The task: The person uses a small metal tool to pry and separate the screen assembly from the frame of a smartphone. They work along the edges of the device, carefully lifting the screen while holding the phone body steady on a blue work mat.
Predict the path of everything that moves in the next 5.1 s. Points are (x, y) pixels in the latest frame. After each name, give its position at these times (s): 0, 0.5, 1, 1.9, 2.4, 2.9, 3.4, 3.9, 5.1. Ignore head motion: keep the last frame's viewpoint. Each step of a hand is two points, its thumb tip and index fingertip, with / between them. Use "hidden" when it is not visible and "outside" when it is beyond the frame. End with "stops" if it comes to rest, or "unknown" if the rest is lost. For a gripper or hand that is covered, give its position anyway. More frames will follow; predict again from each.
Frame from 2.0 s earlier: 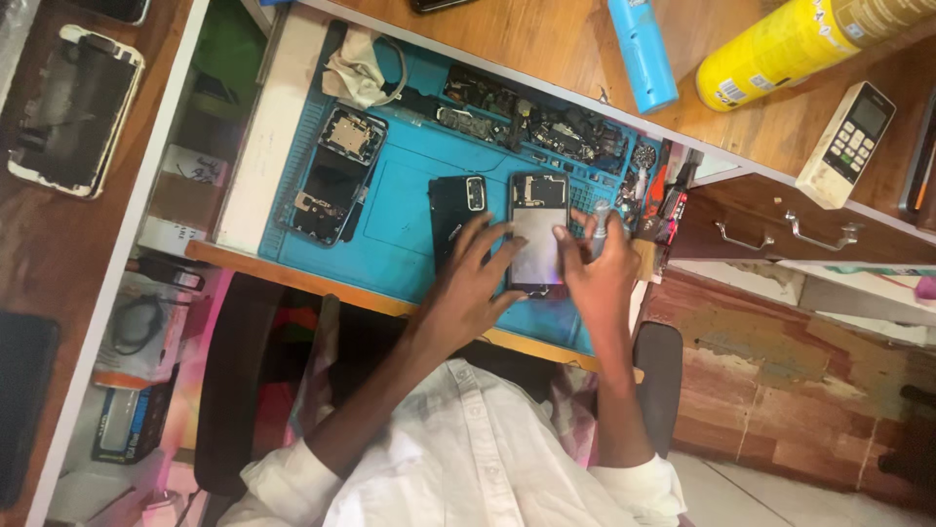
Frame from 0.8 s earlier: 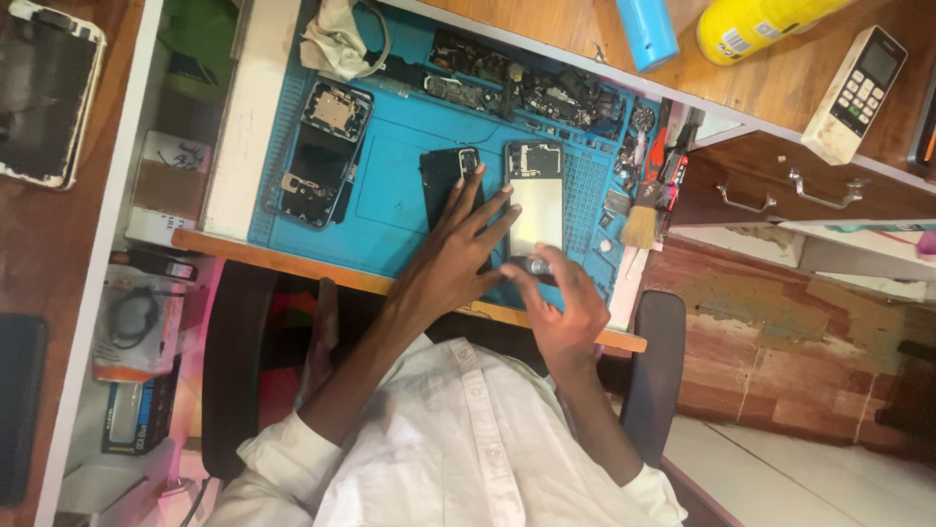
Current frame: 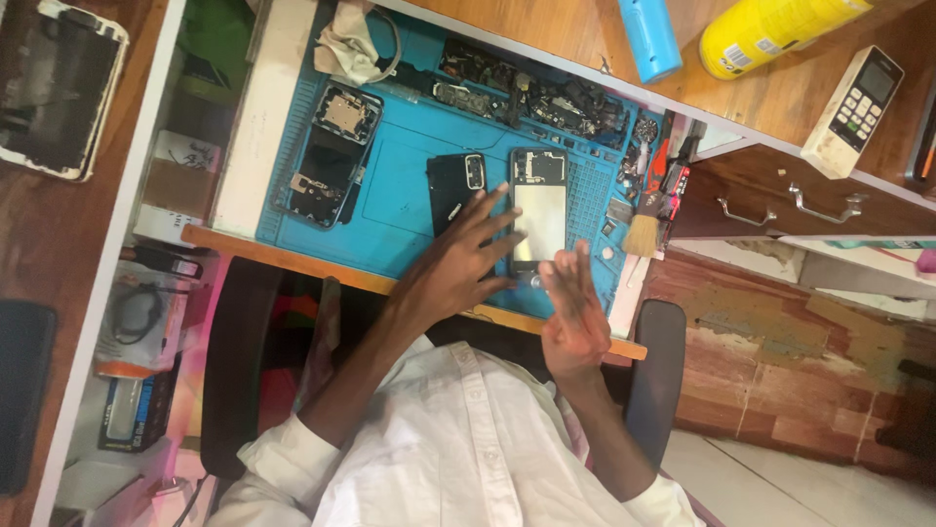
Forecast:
blue-framed smartphone: (540, 209) (539, 211) (537, 211) (535, 212) (535, 211) (536, 213) (520, 242) (490, 288) (476, 247)
small light-blue screwdriver: hidden (567, 263) (571, 249) (605, 228) (593, 209) (590, 220) stops
left hand: (515, 289)/(525, 234) (500, 271)/(511, 263) (509, 283)/(512, 261) (501, 281)/(513, 269) (513, 270)/(509, 263) (467, 236)/(462, 225) (494, 244)/(473, 202) (483, 274)/(484, 225) (447, 227)/(421, 196)
right hand: (565, 294)/(549, 258) (557, 269)/(605, 229) (553, 260)/(589, 213) (580, 224)/(603, 196) (575, 224)/(601, 190) (507, 245)/(570, 189) (501, 285)/(537, 202) (621, 219)/(615, 204) (576, 301)/(540, 278)

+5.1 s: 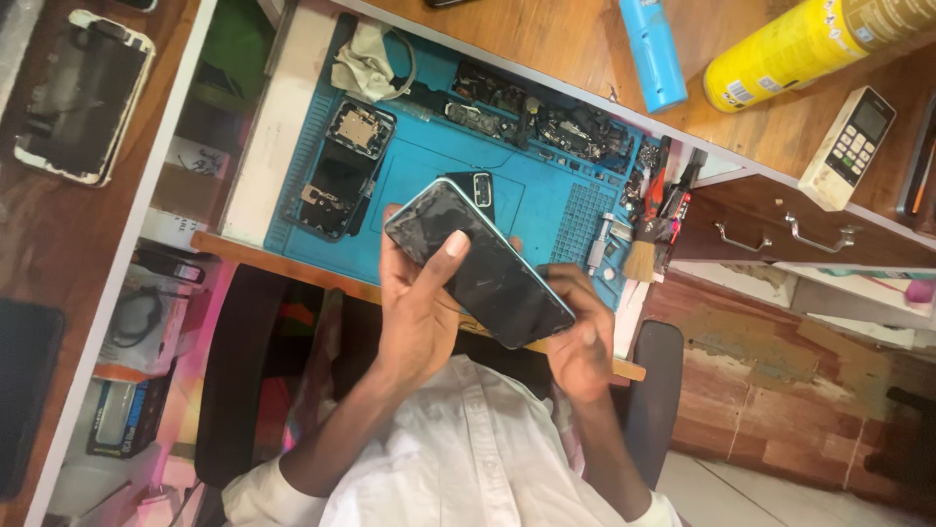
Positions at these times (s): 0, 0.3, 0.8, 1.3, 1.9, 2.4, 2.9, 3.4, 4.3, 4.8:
blue-framed smartphone: (480, 263) (521, 284) (450, 264) (441, 222) (426, 216) (413, 219) (388, 224) (408, 210) (428, 207) (422, 206)
small flat metal pry tool: (620, 231) (603, 219) (574, 197) (504, 312) (499, 306) (495, 299) (486, 274) (486, 269) (470, 264) (472, 262)
left hand: (454, 244)/(429, 212) (478, 289)/(411, 192) (489, 298)/(449, 212) (467, 237)/(437, 189) (482, 242)/(411, 173) (483, 240)/(395, 179) (460, 232)/(365, 198) (467, 218)/(373, 178) (473, 217)/(405, 189) (468, 217)/(406, 175)
right hand: (577, 322)/(542, 296) (574, 289)/(583, 287) (565, 216)/(550, 225) (513, 314)/(511, 272) (507, 317)/(506, 292) (498, 311)/(506, 290) (483, 297)/(486, 286) (496, 269)/(483, 256) (476, 263)/(479, 254) (471, 272)/(469, 270)

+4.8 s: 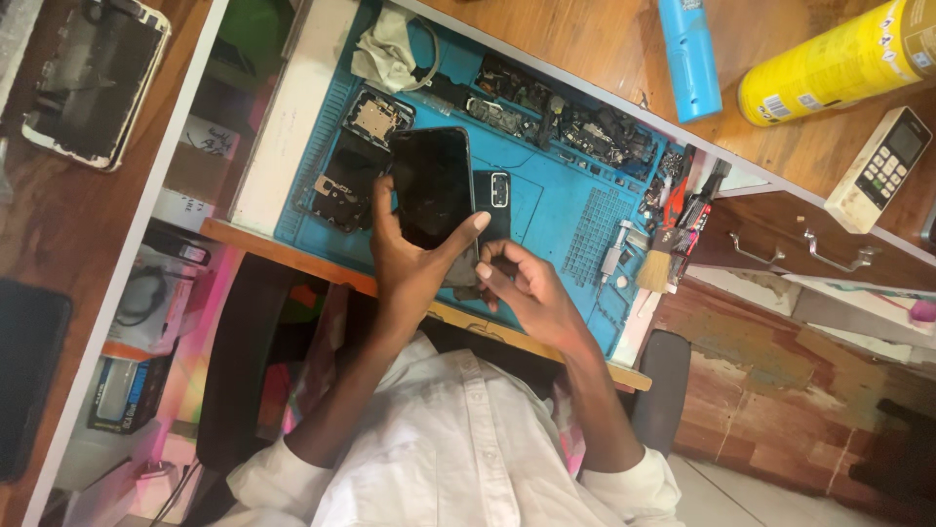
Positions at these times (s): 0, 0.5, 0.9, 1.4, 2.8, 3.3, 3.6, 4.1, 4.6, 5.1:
left hand: (483, 217)/(422, 169) (486, 229)/(426, 160) (495, 231)/(436, 174) (498, 231)/(436, 185) (492, 212)/(432, 172) (491, 215)/(433, 170) (497, 219)/(438, 176) stops
right hand: (481, 270)/(479, 268) (480, 278)/(478, 279) (493, 276)/(487, 269) (491, 283)/(482, 270) (493, 264)/(491, 263) (500, 266)/(500, 248) (495, 276)/(495, 246) (494, 275)/(490, 247) stops

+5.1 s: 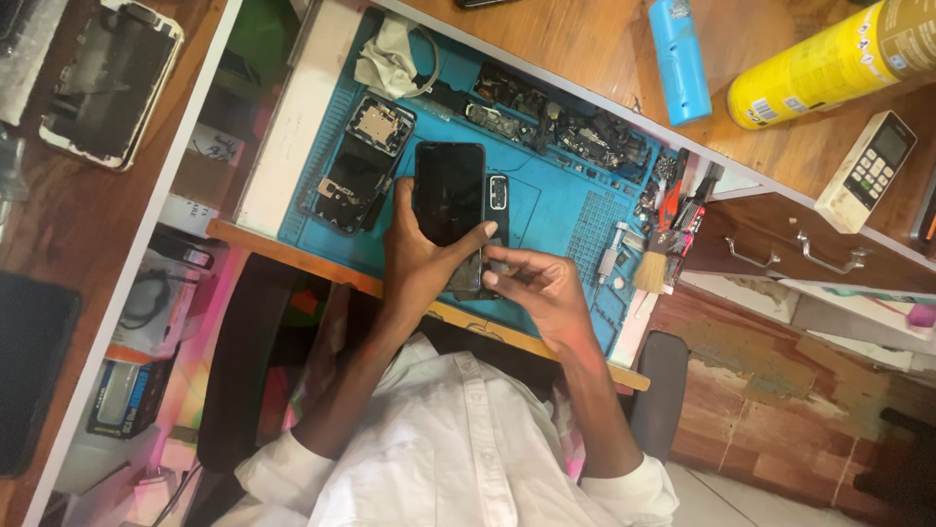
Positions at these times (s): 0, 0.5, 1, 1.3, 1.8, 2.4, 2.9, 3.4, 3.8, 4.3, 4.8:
blue-framed smartphone: (449, 211) (452, 213) (453, 209) (450, 210) (446, 210) (429, 211) (422, 213) (447, 206) (437, 207) (429, 206) (403, 208)
small flat metal pry tool: hidden hidden hidden hidden hidden hidden (525, 242) (502, 286) (499, 276) (496, 277) (478, 254)
SIM tray with card: hidden hidden hidden hidden (473, 277) (502, 259) (489, 264) hidden hidden hidden hidden
left hand: (493, 227)/(438, 184) (493, 228)/(436, 187) (492, 230)/(440, 184) (489, 227)/(438, 183) (483, 231)/(428, 181) (467, 223)/(425, 180) (459, 222)/(410, 175) (485, 226)/(441, 169) (480, 224)/(425, 163) (474, 221)/(413, 165) (464, 221)/(360, 166)
right hand: (491, 282)/(487, 252) (495, 281)/(489, 251) (484, 280)/(482, 266) (484, 278)/(481, 265) (485, 280)/(477, 266) (509, 266)/(509, 252) (523, 260)/(520, 245) (518, 283)/(507, 268) (511, 287)/(515, 262) (501, 289)/(512, 279) (485, 278)/(489, 274)

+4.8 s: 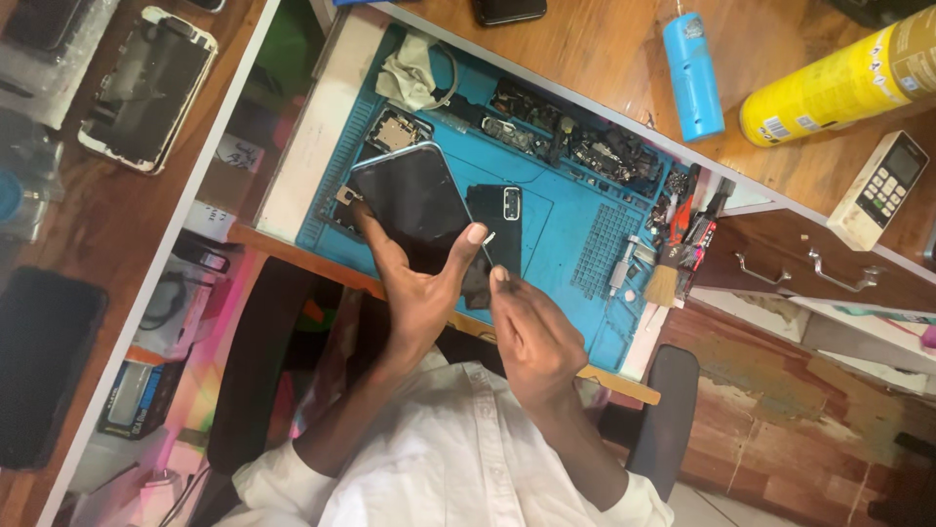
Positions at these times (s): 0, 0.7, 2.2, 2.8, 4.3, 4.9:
blue-framed smartphone: (418, 217) (424, 221) (453, 235) (445, 240) (489, 268) (483, 266)
small flat metal pry tool: (490, 263) (497, 273) (516, 261) (499, 252) (538, 262) (539, 266)
left hand: (478, 230)/(377, 175) (459, 230)/(381, 183) (485, 225)/(461, 202) (484, 235)/(451, 209) (502, 269)/(502, 259) (506, 265)/(486, 238)
right hand: (496, 287)/(501, 284) (507, 284)/(511, 265) (520, 271)/(529, 249) (507, 265)/(513, 247) (537, 267)/(548, 262) (544, 285)/(555, 271)

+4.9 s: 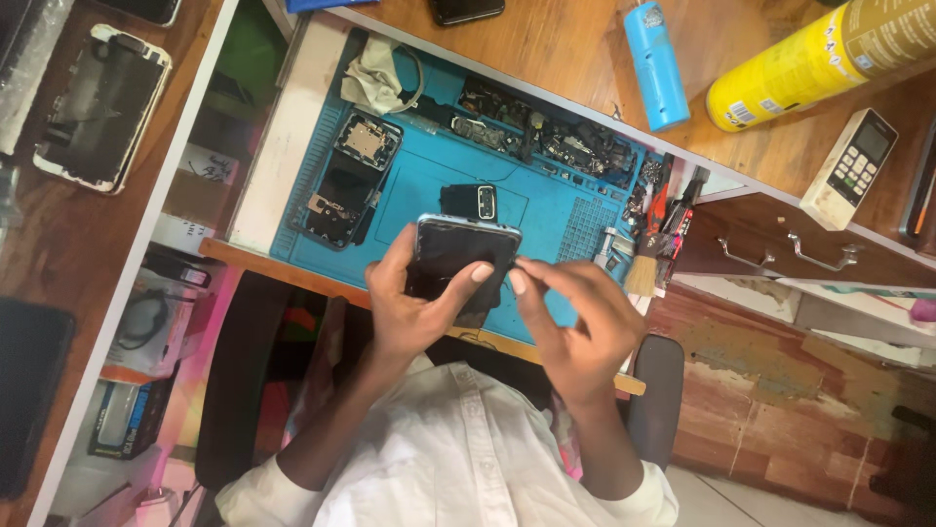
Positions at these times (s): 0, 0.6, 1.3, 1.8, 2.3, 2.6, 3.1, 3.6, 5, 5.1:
blue-framed smartphone: (461, 266) (485, 261) (466, 273) (460, 270) (469, 272) (465, 272) (470, 280) (466, 288) stops
small flat metal pry tool: (515, 263) (536, 256) (526, 239) (522, 257) (519, 259) (515, 260) (515, 268) (510, 286) stops
left hand: (484, 265)/(462, 239) (502, 258)/(476, 242) (484, 245)/(466, 220) (499, 257)/(460, 236) (507, 274)/(453, 248) (502, 274)/(441, 264) (503, 277)/(449, 270) (500, 290)/(443, 277) stops
right hand: (522, 282)/(532, 268) (538, 268)/(547, 246) (533, 256)/(542, 225) (530, 270)/(541, 244) (525, 277)/(535, 257) (521, 276)/(533, 258) (523, 285)/(531, 278) (526, 300)/(524, 281) stops

